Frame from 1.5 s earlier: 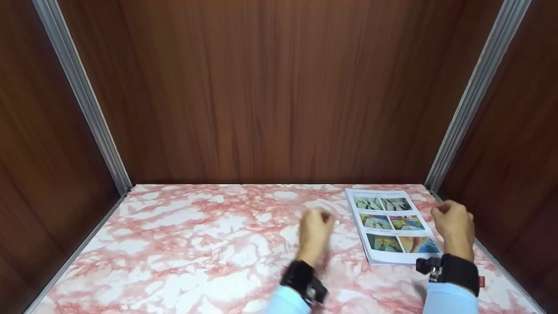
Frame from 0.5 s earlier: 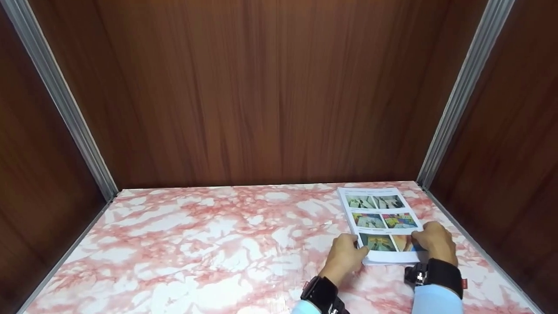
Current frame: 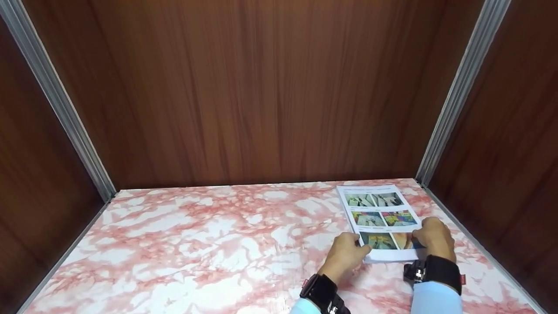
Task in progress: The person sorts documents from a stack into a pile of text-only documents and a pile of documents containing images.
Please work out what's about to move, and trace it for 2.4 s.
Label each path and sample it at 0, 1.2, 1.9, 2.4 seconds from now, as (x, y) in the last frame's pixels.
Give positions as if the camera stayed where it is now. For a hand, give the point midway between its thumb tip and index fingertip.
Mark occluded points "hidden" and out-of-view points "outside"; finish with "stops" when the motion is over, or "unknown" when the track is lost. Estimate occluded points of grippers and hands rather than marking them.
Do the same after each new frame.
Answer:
left hand: (374, 243) (371, 237) (350, 225) unknown
right hand: (423, 228) (430, 228) (411, 225) unknown

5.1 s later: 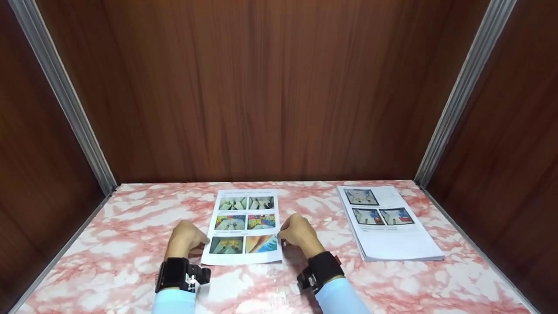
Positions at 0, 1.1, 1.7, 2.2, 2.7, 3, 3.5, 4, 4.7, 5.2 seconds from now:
left hand: (210, 239) (210, 237) (209, 235) (264, 210) (365, 239) (376, 246) stops
right hand: (286, 232) (286, 230) (286, 230) (332, 201) unknown

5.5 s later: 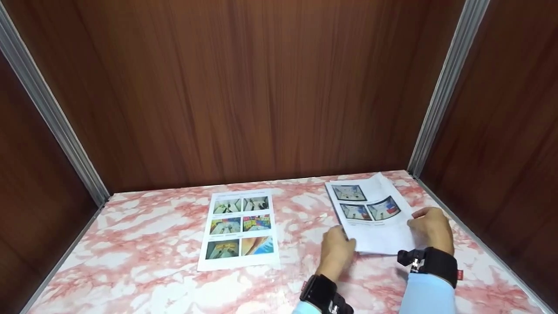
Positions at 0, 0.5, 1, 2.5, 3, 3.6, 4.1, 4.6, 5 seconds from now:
sheet with three photos: (371, 215) (352, 223) (350, 222) (281, 197) (244, 209) (239, 221) stops
left hand: (356, 235) (333, 230) (328, 230) (251, 206) (211, 214) (207, 224) (208, 231) (208, 234) (209, 237)
right hand: (414, 218) (396, 229) (393, 228) (321, 199) (283, 213) (277, 225) (278, 230) stops

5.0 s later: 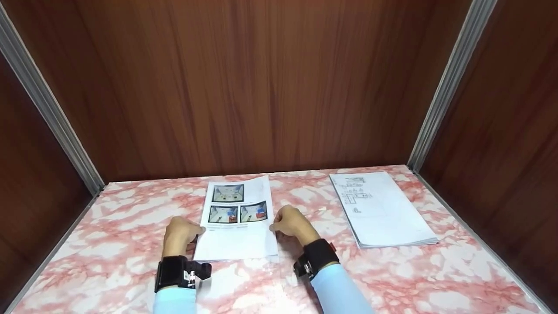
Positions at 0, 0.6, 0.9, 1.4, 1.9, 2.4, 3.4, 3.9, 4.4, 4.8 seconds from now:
left hand: (206, 229) (205, 231) (204, 231) (201, 231) (201, 230) (198, 219) (277, 164) (347, 208) (360, 224) (364, 230)
right hand: (278, 225) (279, 224) (279, 225) (277, 226) (277, 225) (281, 222) (419, 155) (418, 195) (412, 212) (415, 214)

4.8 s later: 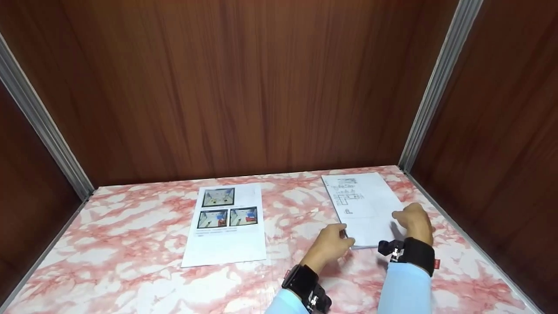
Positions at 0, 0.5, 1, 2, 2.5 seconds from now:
white sheet with handwritten notes and sketch: (367, 208) (362, 209) (358, 211) (353, 211) (351, 211)
left hand: (355, 231) (348, 223) (341, 224) (334, 216) (330, 216)
right hand: (404, 214) (404, 209) (396, 211) (392, 213) (393, 215)

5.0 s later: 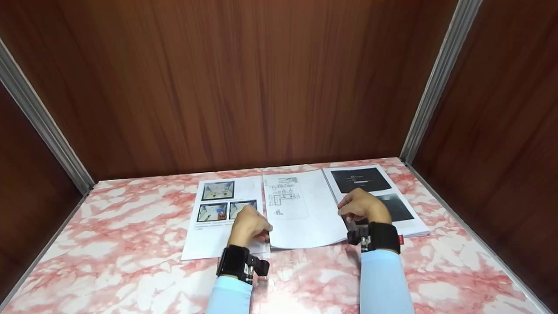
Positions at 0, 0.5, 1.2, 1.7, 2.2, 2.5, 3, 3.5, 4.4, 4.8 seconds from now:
left hand: (273, 225) (270, 227) (270, 226) (268, 226) (267, 216) (271, 205) (304, 184) (350, 199) (359, 209) (362, 210)
right hand: (344, 209) (344, 210) (345, 211) (348, 211) (356, 202) (359, 194) (406, 167) (417, 185) (409, 204) unknown

